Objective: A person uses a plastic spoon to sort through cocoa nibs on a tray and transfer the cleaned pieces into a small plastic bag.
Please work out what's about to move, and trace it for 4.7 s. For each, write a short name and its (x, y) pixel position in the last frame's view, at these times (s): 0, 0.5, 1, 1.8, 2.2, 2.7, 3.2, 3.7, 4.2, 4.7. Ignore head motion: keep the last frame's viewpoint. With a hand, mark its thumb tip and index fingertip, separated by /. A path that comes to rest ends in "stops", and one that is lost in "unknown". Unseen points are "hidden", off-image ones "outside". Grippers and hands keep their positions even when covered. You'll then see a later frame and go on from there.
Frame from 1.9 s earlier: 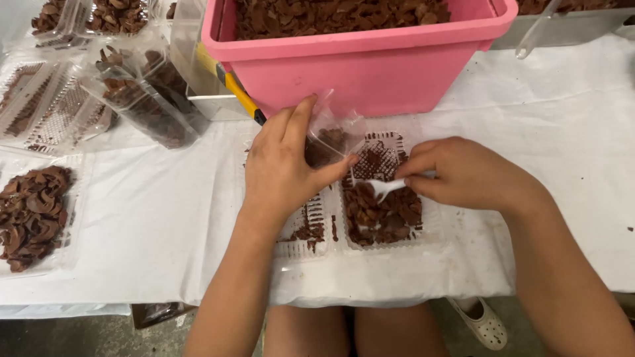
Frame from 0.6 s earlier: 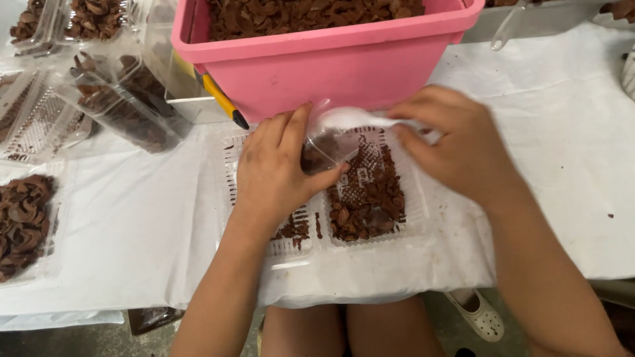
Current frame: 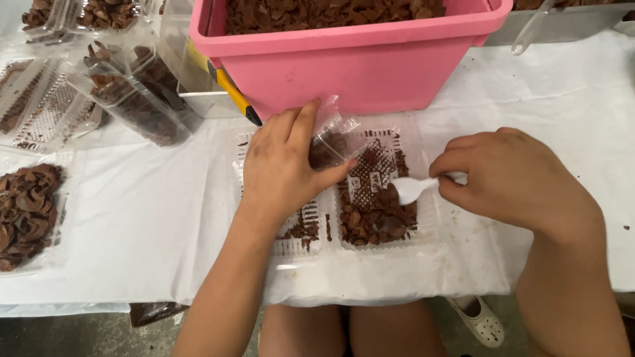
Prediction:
white plastic spoon: (421, 185) (395, 206) (405, 178) (373, 122) (418, 84) (389, 142) (386, 175) (394, 213) (392, 204) (418, 124)
small clear plastic bag of cocoa nibs: (330, 144) (333, 142) (329, 142) (334, 140) (286, 145) (275, 148) (308, 204) (303, 206) (292, 190) (309, 142)
left hand: (354, 162)/(316, 100) (354, 160)/(317, 99) (351, 158)/(312, 98) (357, 163)/(317, 99) (294, 155)/(276, 78) (250, 136)/(245, 76) (318, 144)/(344, 152) (322, 142)/(339, 146) (284, 146)/(327, 113) (348, 165)/(287, 92)
right hand: (447, 181)/(437, 181) (409, 203)/(393, 205) (430, 171)/(412, 172) (405, 128)/(395, 123) (458, 100)/(445, 89) (421, 147)/(407, 139) (419, 175)/(394, 171) (424, 204)/(399, 209) (425, 191)/(398, 196) (459, 127)/(438, 121)

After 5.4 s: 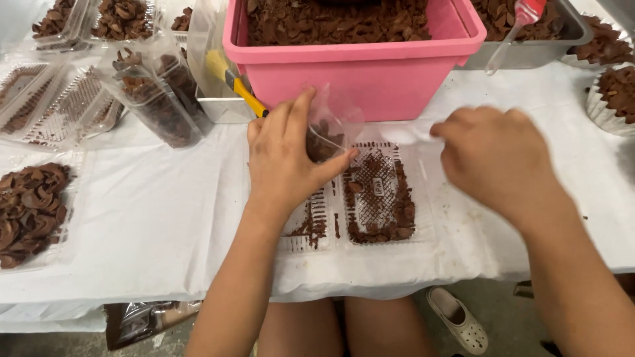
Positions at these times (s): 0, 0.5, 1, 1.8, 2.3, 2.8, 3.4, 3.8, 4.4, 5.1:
white plastic spoon: (415, 133) (417, 148) (399, 128) (410, 160) (442, 201) (405, 223) (410, 215) (476, 149) (430, 175) (430, 207)
small clear plastic bag of cocoa nibs: (328, 134) (336, 150) (331, 148) (329, 150) (330, 150) (333, 150) (336, 144) (349, 142) (327, 158) (331, 189)
left hand: (355, 153)/(310, 93) (360, 165)/(329, 111) (342, 172)/(328, 109) (341, 172)/(327, 109) (342, 174)/(329, 109) (345, 173)/(330, 108) (354, 164)/(328, 108) (368, 170)/(341, 101) (326, 141)/(335, 103) (350, 152)/(360, 153)
right hand: (456, 142)/(435, 135) (446, 157)/(435, 133) (407, 121)/(398, 85) (409, 163)/(389, 121) (469, 185)/(474, 163) (430, 225)/(437, 210) (439, 209)/(442, 202) (518, 153)/(535, 146) (455, 201)/(455, 182) (460, 236)/(452, 222)

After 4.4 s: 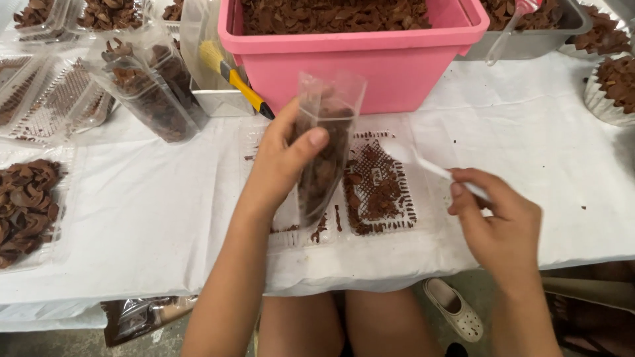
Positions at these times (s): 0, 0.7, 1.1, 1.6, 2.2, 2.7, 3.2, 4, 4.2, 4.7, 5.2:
white plastic spoon: (429, 167) (429, 199) (420, 226) (406, 229) (405, 233) (407, 226) (475, 171) (425, 167) (414, 157) (380, 167) (418, 187)
small clear plastic bag of cocoa nibs: (325, 151) (329, 182) (329, 183) (331, 184) (329, 184) (325, 184) (325, 121) (335, 133) (335, 131) stops
left hand: (325, 132)/(332, 94) (349, 144)/(358, 145) (350, 146)/(358, 146) (352, 148)/(360, 150) (351, 146)/(358, 151) (348, 146)/(357, 149) (350, 146)/(310, 73) (361, 160)/(319, 91) (364, 157)/(324, 91) (362, 156)/(320, 88) (360, 152)/(318, 86)
right hand: (454, 192)/(454, 173) (459, 227)/(450, 213) (455, 250)/(446, 241) (443, 251)/(434, 235) (440, 243)/(431, 237) (439, 224)/(431, 218) (519, 183)/(522, 166) (455, 188)/(447, 174) (445, 181)/(432, 166) (412, 194)/(396, 175) (459, 206)/(446, 195)

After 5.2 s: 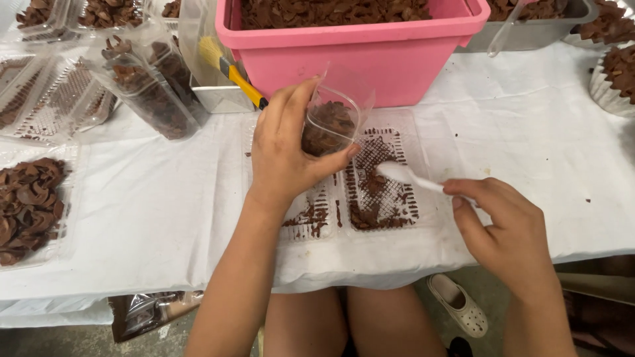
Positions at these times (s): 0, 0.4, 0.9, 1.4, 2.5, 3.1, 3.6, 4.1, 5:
white plastic spoon: (419, 181) (401, 199) (422, 207) (398, 207) (402, 214) (405, 203) (449, 83) (438, 118) (394, 194)
small clear plastic bag of cocoa nibs: (331, 123) (330, 123) (330, 122) (330, 121) (330, 118) (325, 117) (324, 112) stops
left hand: (359, 146)/(316, 81) (356, 147)/(316, 82) (355, 145)/(313, 83) (357, 143)/(315, 82) (357, 141)/(314, 77) (351, 136)/(307, 77) (350, 132)/(303, 76) stops
right hand: (460, 201)/(447, 189) (440, 229)/(428, 219) (455, 226)/(450, 211) (435, 228)/(425, 215) (434, 209)/(427, 206) (438, 196)/(431, 185) (505, 88)/(513, 75) (472, 139)/(465, 117) (443, 218)/(422, 208)

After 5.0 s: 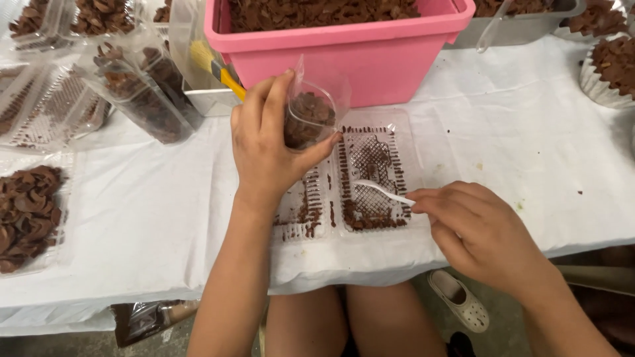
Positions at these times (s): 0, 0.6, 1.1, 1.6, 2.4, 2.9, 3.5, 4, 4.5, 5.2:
white plastic spoon: (387, 194) (439, 220) (427, 216) (412, 222) (403, 213) (416, 82) (398, 178) (393, 230) (394, 226) (394, 91)
right hand: (436, 217)/(415, 207) (480, 233)/(460, 218) (465, 221)/(454, 203) (444, 216)/(432, 207) (441, 202)/(433, 193) (477, 87)/(485, 69) (435, 190)/(422, 179) (435, 239)/(420, 229) (432, 214)/(423, 204) (442, 109)/(432, 89)

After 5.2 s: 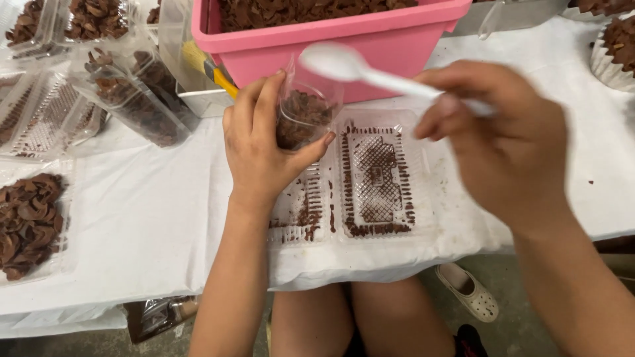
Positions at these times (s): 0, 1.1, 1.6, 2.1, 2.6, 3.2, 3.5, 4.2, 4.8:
white plastic spoon: (392, 82) (397, 170) (426, 154) (439, 209) (402, 186) (380, 163) stops
small clear plastic bag of cocoa nibs: (306, 113) (304, 113) (304, 111) (303, 111) (199, 310) (338, 314) (340, 310) (343, 309) (335, 310)
left hand: (333, 132)/(280, 77) (333, 132)/(278, 76) (334, 131)/(276, 76) (332, 130)/(274, 75) outside/(139, 256) (357, 341)/(323, 275) (360, 332)/(323, 273) (363, 328)/(325, 270) (357, 333)/(316, 273)
right hand: (441, 100)/(431, 78) (419, 179)/(416, 167) (456, 169)/(460, 151) (494, 225)/(493, 202) (401, 225)/(400, 204) (336, 251)/(333, 179) (338, 243)/(336, 195) (332, 234)/(343, 223) (326, 263)/(332, 259)

